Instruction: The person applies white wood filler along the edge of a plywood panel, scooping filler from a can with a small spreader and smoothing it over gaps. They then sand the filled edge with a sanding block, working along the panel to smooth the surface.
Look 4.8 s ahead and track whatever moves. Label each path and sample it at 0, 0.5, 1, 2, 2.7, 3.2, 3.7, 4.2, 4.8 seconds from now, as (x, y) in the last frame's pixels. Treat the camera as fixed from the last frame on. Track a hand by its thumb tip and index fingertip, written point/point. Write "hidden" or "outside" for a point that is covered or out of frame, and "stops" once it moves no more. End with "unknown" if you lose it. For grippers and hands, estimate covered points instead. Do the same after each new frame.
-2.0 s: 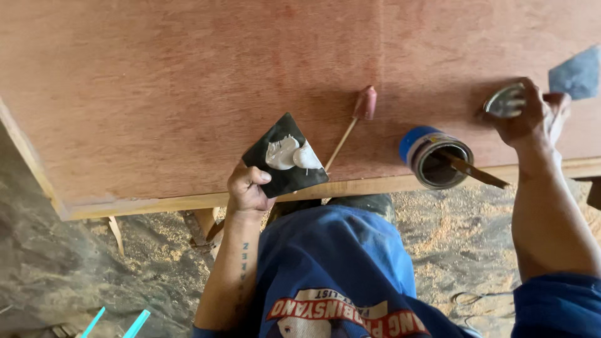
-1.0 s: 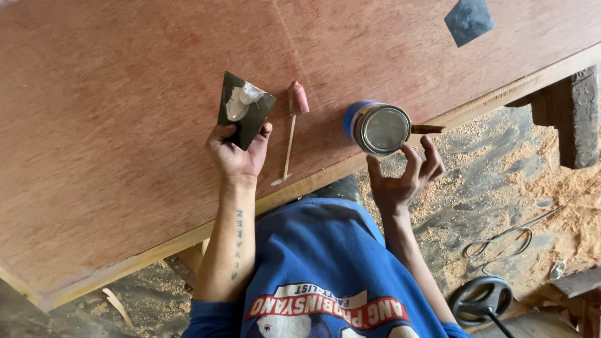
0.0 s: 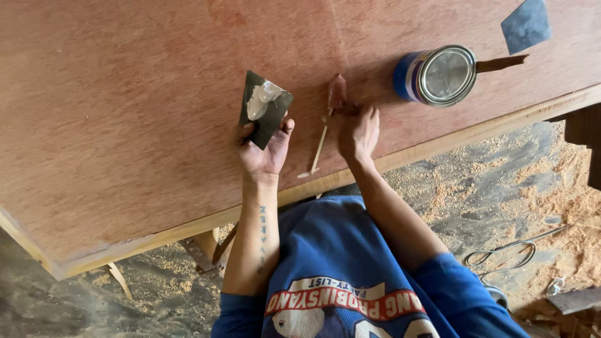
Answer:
metal spreader with white filler: (264, 107) (234, 95) (203, 86) (157, 83) (157, 83) (192, 85) (262, 156) (260, 163) (260, 166)
small red hardener tube: (337, 92) (286, 114) (240, 151) (222, 157) (224, 156) (222, 174) (223, 267) (223, 281) (224, 279)
thin pale wooden stick: (319, 148) (324, 180) (277, 171) (262, 213) (269, 228) (310, 204) (349, 168) (301, 215) (296, 238)
left hand: (249, 123)/(257, 100) (236, 108)/(233, 82) (219, 98)/(238, 98) (161, 98)/(195, 94) (163, 98)/(199, 95) (195, 106)/(212, 90) (225, 182)/(248, 134) (218, 178)/(244, 141) (223, 177)/(246, 144)
right hand: (337, 107)/(355, 100) (294, 127)/(308, 115) (293, 172)/(296, 138) (317, 194)/(299, 174) (333, 207)/(318, 192) (381, 198)/(360, 176) (423, 166)/(405, 146) (379, 193)/(372, 179) (373, 216)/(370, 211)

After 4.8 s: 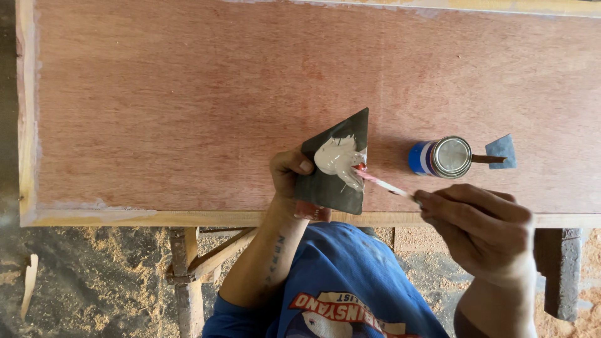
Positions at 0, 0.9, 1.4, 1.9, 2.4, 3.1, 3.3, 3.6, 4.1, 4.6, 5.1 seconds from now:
metal spreader with white filler: (336, 164) (344, 166) (343, 163) (342, 163) (348, 168) (349, 172) (343, 166) (339, 163) (337, 162) (337, 160) (328, 157)
small red hardener tube: (313, 211) (321, 213) (321, 212) (322, 212) (326, 215) (326, 217) (322, 212) (320, 210) (318, 208) (319, 207) (312, 204)
thin pale wooden stick: (386, 186) (365, 158) (370, 163) (369, 166) (382, 158) (374, 166) (372, 175) (376, 178) (370, 184) (370, 181) (384, 186)
left hand: (303, 165)/(336, 145) (313, 165)/(344, 148) (312, 165)/(340, 153) (313, 164)/(340, 147) (320, 168)/(353, 150) (320, 170)/(350, 157) (317, 166)/(347, 151) (313, 163)/(350, 146) (310, 162)/(344, 143) (311, 161)/(351, 144) (303, 158)/(333, 142)
right hand: (419, 209)/(424, 197) (386, 190)/(388, 180) (383, 195)/(396, 184) (381, 194)/(398, 187) (396, 201)/(394, 190) (385, 206)/(392, 199) (386, 212)/(391, 203) (392, 213)/(398, 204) (382, 217)/(390, 208) (387, 216)/(395, 208) (396, 221)/(405, 210)

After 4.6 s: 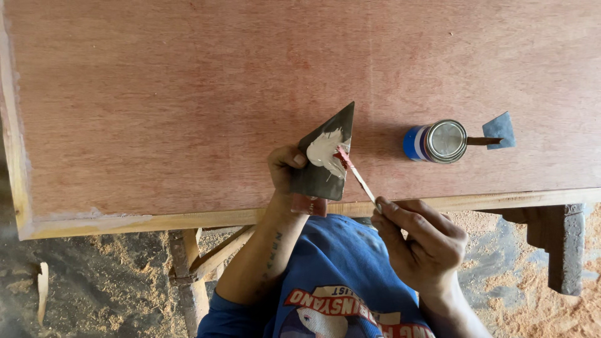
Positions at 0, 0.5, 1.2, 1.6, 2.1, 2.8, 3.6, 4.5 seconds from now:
metal spreader with white filler: (325, 155) (316, 152) (340, 164) (326, 157) (331, 160) (325, 159) (340, 166) (325, 156)
small red hardener tube: (309, 205) (302, 202) (319, 212) (309, 205) (313, 207) (309, 207) (319, 211) (311, 204)
thin pale wooden stick: (358, 177) (374, 180) (366, 171) (364, 185) (359, 170) (351, 173) (375, 160) (372, 176)
left hand: (298, 158)/(338, 137) (289, 155)/(319, 137) (312, 164)/(341, 147) (298, 158)/(325, 142) (303, 161)/(336, 143) (298, 161)/(336, 141) (312, 168)/(344, 157) (299, 161)/(333, 148)
right hand: (377, 212)/(385, 204) (387, 215)/(395, 204) (373, 204)/(386, 192) (376, 218)/(386, 208) (373, 204)/(383, 194) (371, 212)/(381, 198) (388, 202)/(388, 189) (386, 211)/(391, 201)

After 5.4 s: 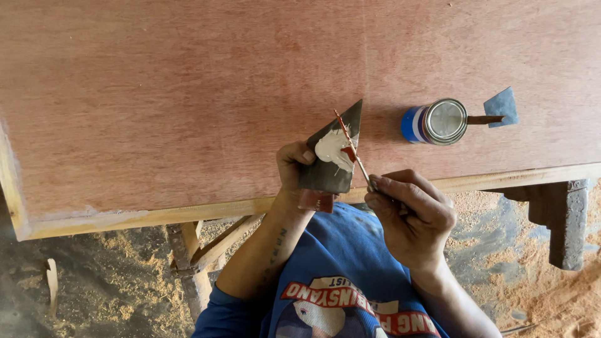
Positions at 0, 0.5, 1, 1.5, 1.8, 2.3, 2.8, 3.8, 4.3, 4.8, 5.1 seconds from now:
metal spreader with white filler: (332, 152) (326, 150) (310, 143) (327, 152) (320, 146) (327, 149) (324, 147) (313, 121) (307, 114) (316, 105) (326, 101)
small red hardener tube: (316, 201) (310, 199) (301, 194) (312, 200) (308, 196) (313, 198) (312, 198) (315, 170) (321, 146) (331, 140) (341, 134)
thin pale wooden stick: (354, 150) (346, 173) (356, 168) (341, 157) (342, 165) (351, 148) (347, 159) (424, 123) (357, 170) (367, 168) (375, 162)
left hand: (306, 155)/(342, 139) (299, 152)/(331, 138) (287, 150)/(324, 129) (302, 153)/(339, 132) (296, 150)/(333, 129) (302, 153)/(338, 133) (298, 150)/(331, 139) (287, 134)/(313, 121) (293, 122)/(311, 105) (302, 115)/(320, 100) (314, 110)/(330, 96)
right hand: (370, 192)/(377, 181) (366, 207)/(371, 196) (374, 206)/(379, 194) (365, 193)/(366, 181) (366, 198)/(369, 187) (365, 183)/(380, 170) (363, 191)/(376, 184) (415, 156)/(428, 150) (369, 200)/(375, 189) (382, 199)/(387, 187) (383, 187)/(388, 176)

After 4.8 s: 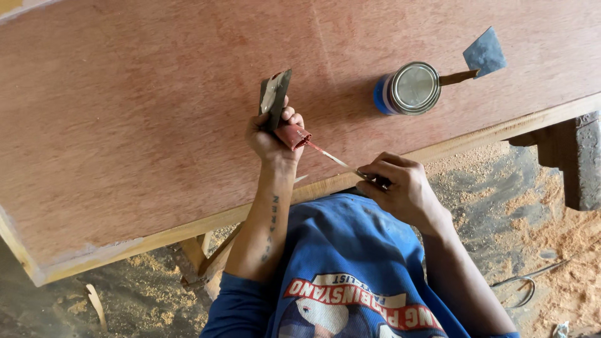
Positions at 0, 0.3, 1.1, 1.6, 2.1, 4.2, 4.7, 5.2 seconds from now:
metal spreader with white filler: (274, 97) (284, 90) (275, 81) (254, 107) (243, 142) hidden hidden hidden
bare metal spreader: (485, 53) (485, 53) (485, 53) (485, 53) (485, 53) (493, 49) (501, 95) (477, 144)
small red hardener tube: (292, 134) (301, 127) (301, 98) (294, 91) stops
thin pale wooden stick: (333, 158) (344, 148) (330, 122) (332, 116) (343, 112) stops
left hand: (262, 111)/(278, 90) (273, 102)/(287, 84) (264, 81)/(266, 62) (245, 117)/(241, 89) (243, 158)/(238, 122) unknown
right hand: (359, 185)/(361, 172) (360, 171)/(362, 158) (337, 132)/(341, 124) (344, 137)/(346, 125) (467, 160)/(469, 166) (446, 75)/(485, 56) (460, 108)/(467, 98) (420, 243)/(413, 223)

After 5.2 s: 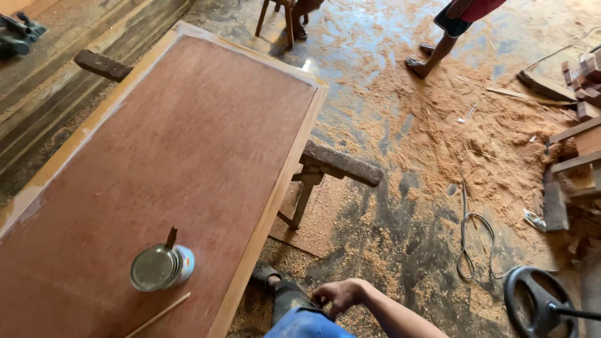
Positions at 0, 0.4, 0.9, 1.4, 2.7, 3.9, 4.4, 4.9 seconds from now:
bare metal spreader: (249, 244) (262, 278) (282, 331) outside outside outside outside outside
left hand: outside/(136, 323) outside outside outside outside outside outside outside
right hand: (323, 325)/(308, 312) outside/(323, 336) (291, 318)/(267, 291) outside outside outside outside outside

